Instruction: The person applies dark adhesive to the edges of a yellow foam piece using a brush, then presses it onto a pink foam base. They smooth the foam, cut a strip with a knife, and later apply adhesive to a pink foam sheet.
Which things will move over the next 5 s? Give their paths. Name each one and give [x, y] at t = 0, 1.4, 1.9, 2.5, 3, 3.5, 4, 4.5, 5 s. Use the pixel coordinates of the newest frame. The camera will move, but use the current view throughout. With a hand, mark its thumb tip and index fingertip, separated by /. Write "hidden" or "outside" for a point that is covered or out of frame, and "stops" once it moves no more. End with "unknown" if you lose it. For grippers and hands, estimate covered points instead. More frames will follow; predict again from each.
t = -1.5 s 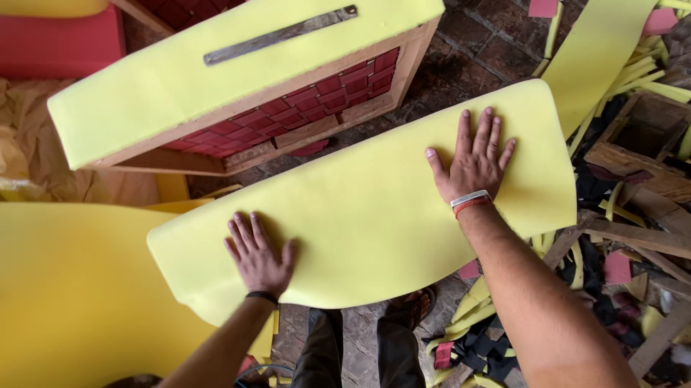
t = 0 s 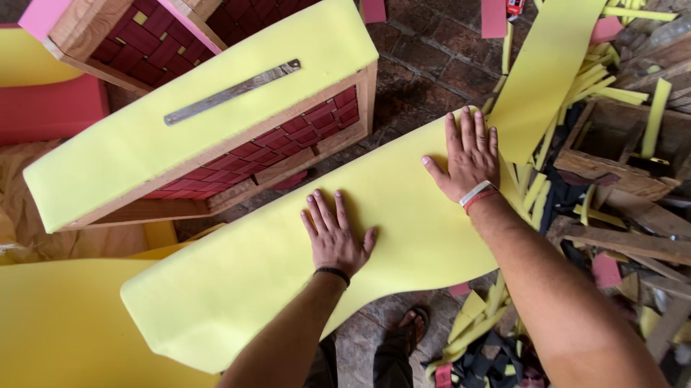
left hand: [373, 226]/[333, 192] [270, 273]/[255, 242] [204, 299]/[188, 269] [210, 297]/[191, 268] [179, 271]/[172, 249] [214, 278]/[186, 251] [223, 286]/[189, 258] [310, 242]/[268, 215] [328, 220]/[284, 202]
right hand: [426, 157]/[454, 112] [281, 246]/[304, 207] [283, 243]/[302, 204] [224, 273]/[262, 232] [213, 286]/[239, 247] [214, 274]/[237, 236] [304, 235]/[339, 198] [334, 218]/[363, 183] [434, 165]/[479, 134]

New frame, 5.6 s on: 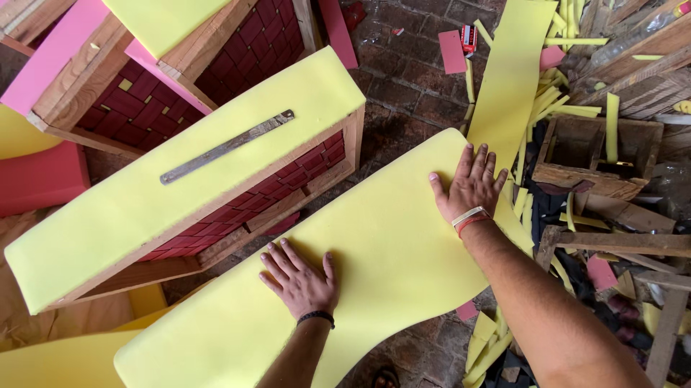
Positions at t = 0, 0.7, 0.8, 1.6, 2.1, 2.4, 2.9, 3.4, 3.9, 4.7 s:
wooden frame covered with yellow foam: [318, 259] [318, 259] [318, 259] [318, 259] [318, 259] [318, 259] [318, 259] [318, 259] [324, 275] [314, 240]
left hand: [327, 252]/[279, 240] [328, 248]/[282, 236] [328, 248]/[283, 236] [246, 306]/[212, 286] [254, 306]/[220, 286] [247, 322]/[223, 289] [228, 358]/[200, 326] [218, 362]/[188, 329] [268, 333]/[212, 348] [226, 324]/[237, 311]
right hand: [433, 173]/[473, 141] [348, 224]/[369, 175] [349, 224]/[369, 174] [359, 221]/[381, 171] [277, 286]/[310, 240] [272, 291]/[302, 245] [277, 299]/[309, 251] [269, 306]/[296, 257] [447, 199]/[485, 170] [360, 231]/[363, 227]

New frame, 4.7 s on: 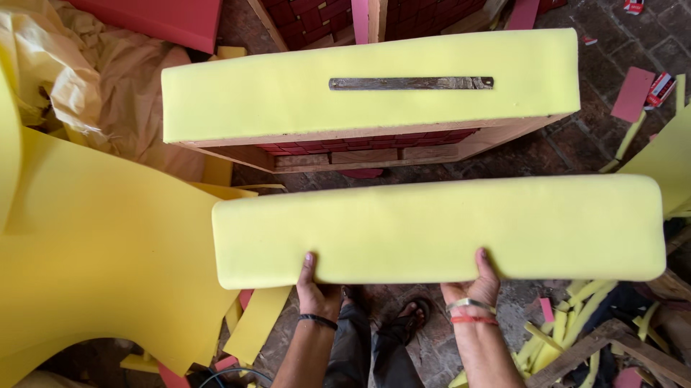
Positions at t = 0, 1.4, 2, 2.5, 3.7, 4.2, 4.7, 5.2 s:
wooden frame covered with yellow foam: [437, 231] [394, 189] [375, 165] stops
long metal knife blade: [411, 83] [386, 86] [225, 211] [211, 224] [193, 237] [199, 234] [215, 229] [255, 226]
left hand: [308, 253]/[315, 244] [262, 251]/[236, 261] [245, 242]/[234, 241] [242, 256]/[230, 264] [246, 262]/[245, 272] [243, 261]/[242, 272] [291, 260]/[292, 273] [303, 273]/[299, 290]
right hand: [480, 246]/[476, 240] [443, 109]/[449, 100] [302, 202]/[288, 191] [280, 208]/[261, 198] [234, 217]/[229, 213] [216, 210]/[228, 212] [247, 201]/[250, 202] [297, 189]/[300, 191]

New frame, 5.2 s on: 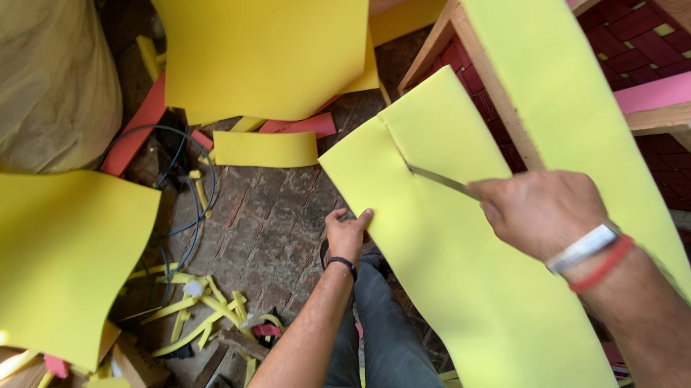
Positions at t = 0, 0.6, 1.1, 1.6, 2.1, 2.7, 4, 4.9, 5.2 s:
long metal knife blade: [445, 181] [460, 227] [474, 254] [494, 297] [513, 344] [525, 381] outside [548, 294] [506, 236]
long yellow foam strip: [443, 264] [446, 281] [448, 270] [433, 278] [427, 276] [420, 273] [425, 303] [314, 230] [224, 193]
left hand: [369, 211]/[343, 210] [365, 211]/[340, 211] [426, 275]/[416, 266] [422, 282]/[414, 291] [416, 284]/[405, 290] [451, 347]/[438, 343] [437, 345]/[421, 339] [285, 224]/[265, 224] [151, 203]/[118, 222]
right hand: [497, 202]/[484, 197] [504, 256]/[490, 246] [514, 282]/[495, 271] [537, 332]/[520, 321] [555, 382]/[528, 359] outside outside [589, 351]/[585, 311] [558, 297]/[552, 258]

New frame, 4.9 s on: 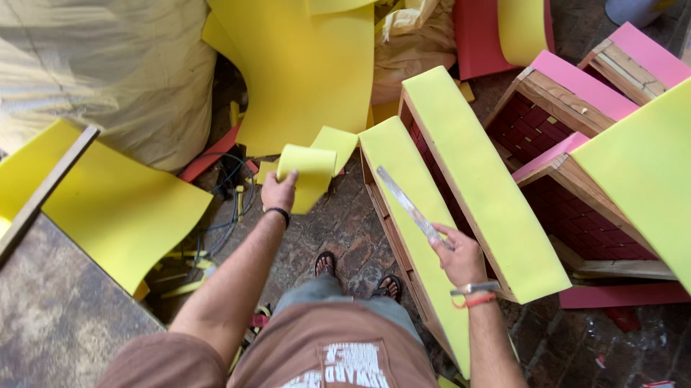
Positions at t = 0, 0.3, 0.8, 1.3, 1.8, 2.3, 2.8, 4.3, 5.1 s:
long metal knife blade: [412, 209] [385, 172] [358, 106] [374, 101] [394, 123] [417, 102] [432, 140] outside outside
long yellow foam strip: [308, 167] [282, 153] [275, 115] [325, 105] [327, 100] [315, 105] stops
left hand: [296, 171]/[286, 175] [239, 151]/[220, 160] [209, 75]/[197, 85] [290, 60]/[276, 61] [309, 60]/[305, 62] [330, 110]/[332, 106] [353, 133]/[357, 133] [350, 367]/[356, 366] [399, 265]/[401, 265]
right hand: [430, 239]/[434, 224] [411, 204]/[414, 191] [380, 147]/[387, 137] [381, 149]/[395, 142] [395, 171]/[410, 168] [413, 157]/[429, 160] [416, 189]/[417, 183] outside [397, 325]/[395, 328]

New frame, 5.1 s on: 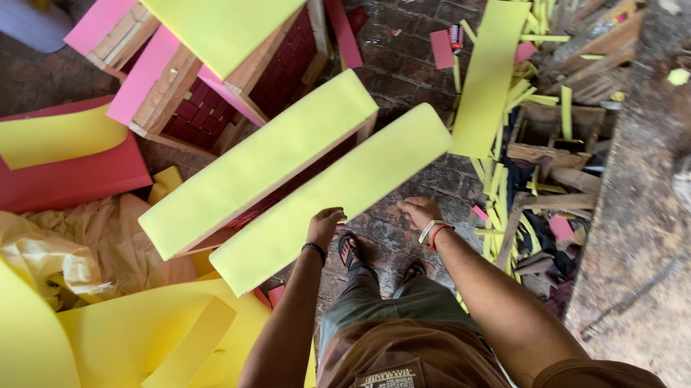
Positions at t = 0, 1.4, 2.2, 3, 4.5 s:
wooden frame covered with yellow foam: [335, 197] [363, 169] outside outside outside
left hand: [341, 211]/[342, 209] [290, 242]/[296, 245] [448, 31]/[461, 40] outside outside
right hand: [398, 200]/[402, 201] [393, 156]/[392, 160] outside outside outside

